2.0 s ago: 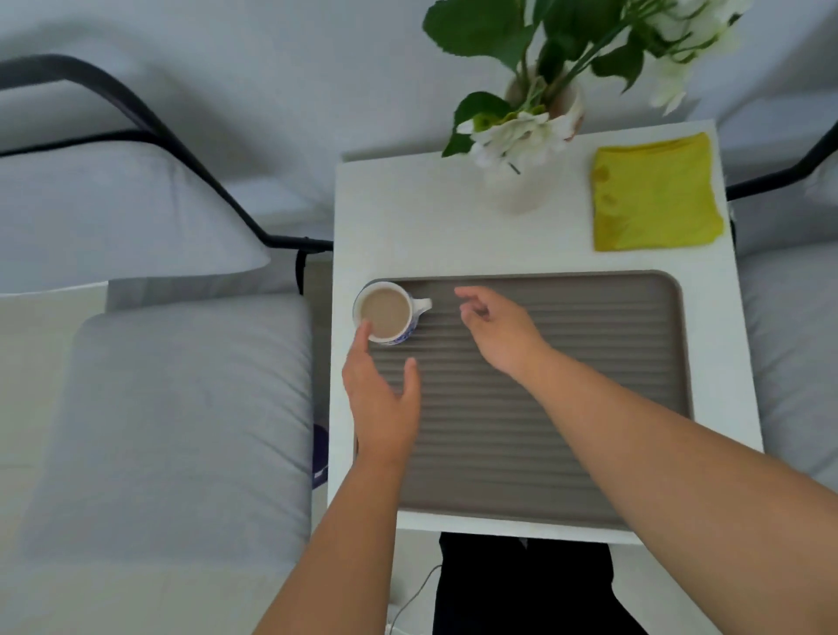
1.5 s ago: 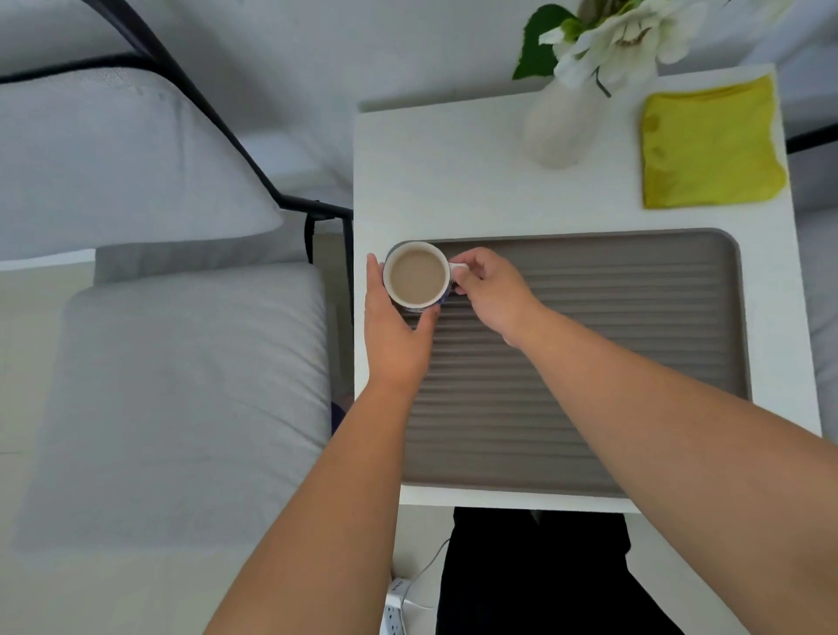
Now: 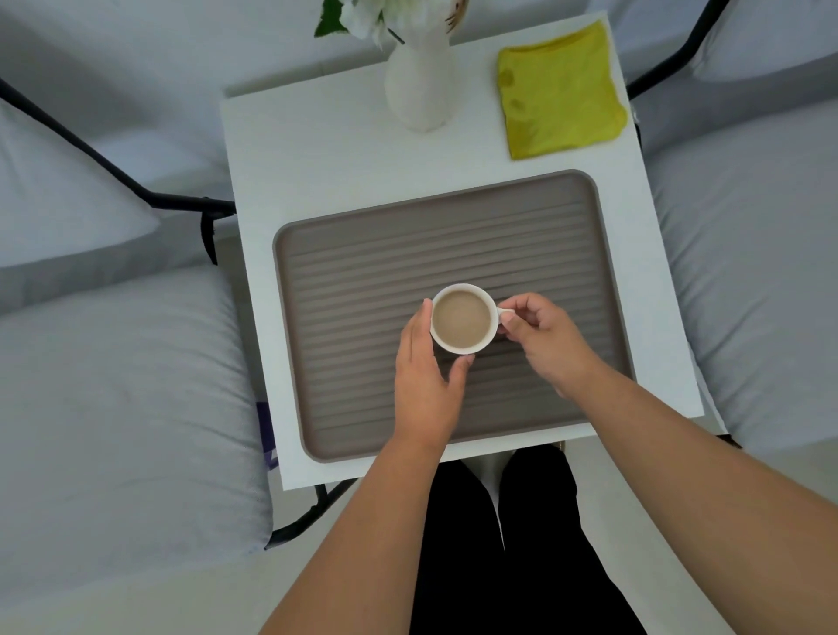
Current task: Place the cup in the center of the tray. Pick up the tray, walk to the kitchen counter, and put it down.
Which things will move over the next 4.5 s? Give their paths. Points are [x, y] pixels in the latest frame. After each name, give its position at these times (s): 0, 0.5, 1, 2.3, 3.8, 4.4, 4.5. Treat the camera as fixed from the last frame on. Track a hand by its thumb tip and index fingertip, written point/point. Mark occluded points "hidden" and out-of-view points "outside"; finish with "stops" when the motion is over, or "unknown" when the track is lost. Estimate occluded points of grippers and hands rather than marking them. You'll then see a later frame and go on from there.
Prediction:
blue and white cup: [463, 319] [463, 320] [463, 320] [257, 415] hidden hidden hidden
gray ribbed tray: [448, 314] [448, 314] [447, 314] [263, 503] hidden hidden hidden
left hand: [466, 354]/[424, 299] [377, 358]/[331, 314] [308, 363]/[279, 343] outside unknown
right hand: [503, 316]/[495, 314] [561, 281]/[556, 273] [601, 311]/[622, 274] [665, 221]/[631, 149] unknown

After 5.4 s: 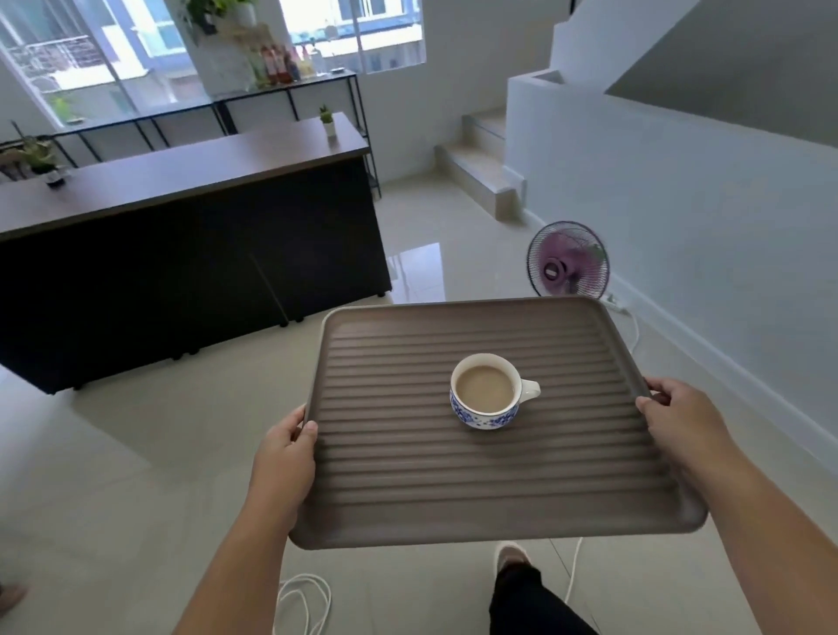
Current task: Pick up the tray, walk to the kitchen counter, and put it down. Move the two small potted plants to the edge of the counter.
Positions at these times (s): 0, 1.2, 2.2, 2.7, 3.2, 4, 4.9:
blue and white cup: [486, 391] [361, 199] [296, 147] [276, 147] [266, 147] stops
gray ribbed tray: [484, 415] [362, 201] [296, 147] [274, 147] [260, 147] [261, 142] [259, 140]
left hand: [313, 424]/[333, 404] [274, 234]/[279, 226] [233, 168]/[234, 166] [217, 165]/[216, 166] [209, 162]/[209, 163] [212, 155]/[213, 157] [221, 140]/[212, 136]
right hand: [635, 401]/[629, 386] [433, 187]/[427, 186] [349, 139]/[347, 139] [324, 138]/[323, 140] [311, 140]/[314, 142] [312, 136]/[315, 138] [299, 131]/[300, 125]

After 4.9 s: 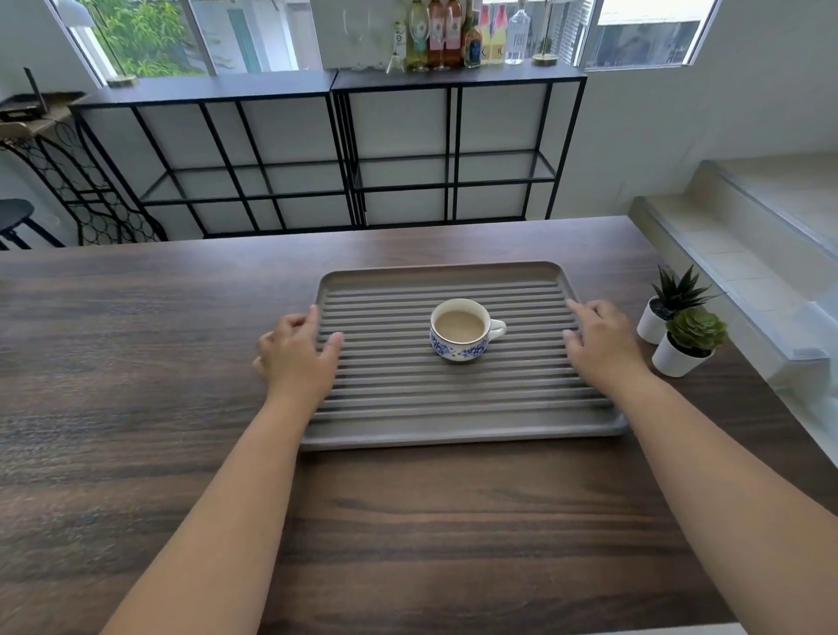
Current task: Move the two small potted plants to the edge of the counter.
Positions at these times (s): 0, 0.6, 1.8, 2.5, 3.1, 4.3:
spiky dark succulent in white pot: [668, 309] [668, 309] [668, 309] [668, 309] [672, 300] [592, 209]
green rosette succulent in white pot: [686, 343] [686, 343] [686, 343] [686, 342] [745, 330] [631, 217]
left hand: [336, 331]/[312, 303] [450, 350]/[436, 310] [489, 311]/[484, 271] [647, 343]/[639, 295] [685, 326]/[668, 294] [602, 231]/[585, 215]
right hand: [569, 331]/[569, 301] [502, 329]/[489, 316] [583, 323]/[571, 308] [658, 364]/[704, 331] [717, 343]/[749, 325] [620, 226]/[633, 212]

